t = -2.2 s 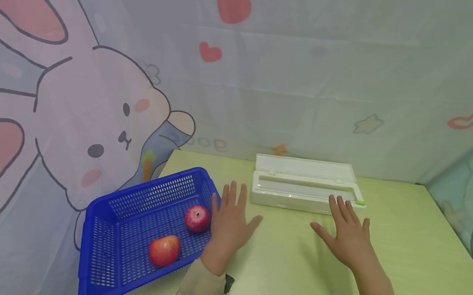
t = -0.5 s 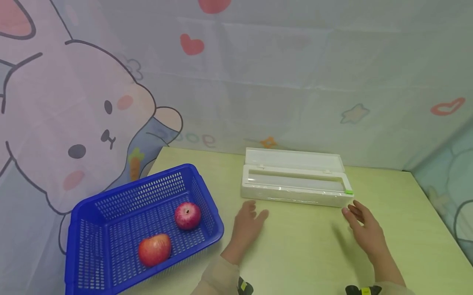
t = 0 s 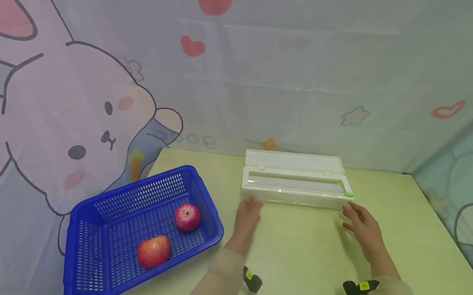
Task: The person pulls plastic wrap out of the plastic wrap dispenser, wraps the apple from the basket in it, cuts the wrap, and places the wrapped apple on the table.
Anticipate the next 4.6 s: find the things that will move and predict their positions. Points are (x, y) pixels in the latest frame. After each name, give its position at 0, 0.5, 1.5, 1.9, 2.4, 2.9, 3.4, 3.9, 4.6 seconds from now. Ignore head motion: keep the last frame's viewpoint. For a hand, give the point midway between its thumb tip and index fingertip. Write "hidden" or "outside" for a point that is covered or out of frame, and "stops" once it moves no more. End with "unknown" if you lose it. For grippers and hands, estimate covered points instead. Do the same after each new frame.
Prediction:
clear plastic wrap sheet: (296, 195) (296, 195) (305, 192) (307, 183) (308, 176) (310, 169) (312, 163) (315, 156) (324, 146)
left hand: (263, 196) (267, 193) (271, 179) (271, 168) (272, 160) (274, 152) (275, 141) (276, 129) (280, 112)
right hand: (344, 200) (339, 201) (345, 189) (347, 178) (349, 168) (356, 161) (365, 151) (374, 137) (397, 122)

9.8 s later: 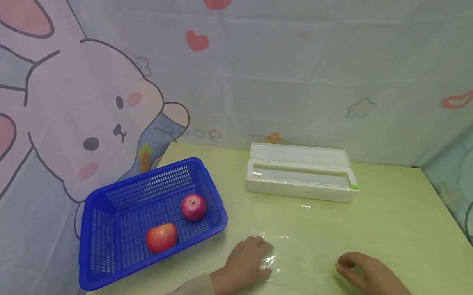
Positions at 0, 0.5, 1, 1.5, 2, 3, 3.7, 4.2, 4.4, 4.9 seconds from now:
red-orange apple: (162, 238) (162, 238) (162, 238) (162, 238) (162, 238) (163, 237) (166, 209) (207, 180) (230, 182) (272, 190)
left hand: (274, 251) (272, 229) (213, 193) (178, 203) (172, 215) (177, 224) (181, 202) (218, 177) (238, 178) (276, 190)
right hand: (334, 257) (317, 237) (302, 227) (292, 227) (289, 232) (290, 234) (289, 232) (283, 224) (284, 217) (295, 200)

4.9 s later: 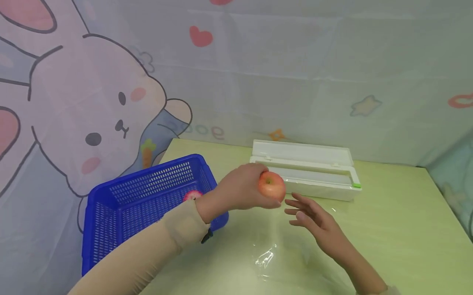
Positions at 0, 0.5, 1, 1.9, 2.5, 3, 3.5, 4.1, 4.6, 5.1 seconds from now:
red-orange apple: (271, 188) (297, 202) (302, 210) (308, 220) (304, 217) (305, 221) (305, 220) (303, 221) stops
left hand: (277, 188) (299, 199) (305, 204) (307, 214) (304, 211) (307, 215) (305, 216) stops
right hand: (296, 199) (307, 192) (306, 197) (312, 205) (313, 207) (311, 211) (310, 211) stops

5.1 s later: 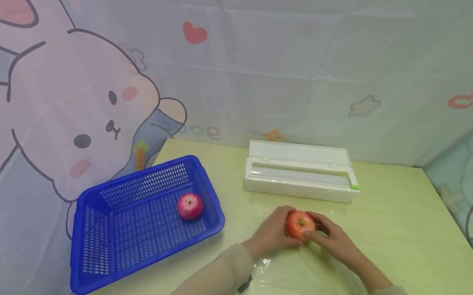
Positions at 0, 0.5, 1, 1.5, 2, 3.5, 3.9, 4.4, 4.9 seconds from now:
clear plastic wrap sheet: (299, 252) (299, 252) (299, 252) (299, 252) (301, 247) (307, 222) (303, 216) (301, 214) (300, 211)
left hand: (301, 221) (293, 228) (275, 262) (262, 270) (262, 268) (275, 225) (272, 212) (271, 205) (285, 208)
right hand: (305, 215) (314, 220) (323, 252) (324, 280) (325, 282) (339, 237) (334, 223) (328, 219) (327, 212)

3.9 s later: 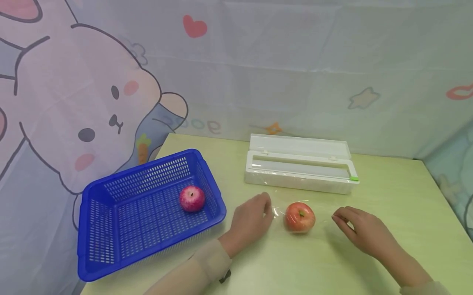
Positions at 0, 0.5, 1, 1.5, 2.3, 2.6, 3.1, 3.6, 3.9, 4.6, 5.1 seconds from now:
red-orange apple: (299, 217) (299, 217) (299, 217) (302, 216) (301, 214) (301, 213) (299, 211) stops
clear plastic wrap sheet: (303, 208) (301, 206) (300, 204) (300, 201) (300, 199) (301, 198) (300, 196) (300, 195) stops
left hand: (272, 205) (271, 198) (286, 201) (300, 217) (303, 211) (301, 208) (298, 205) (297, 203) stops
right hand: (333, 214) (327, 211) (326, 204) (314, 214) (306, 212) (305, 210) (304, 206) stops

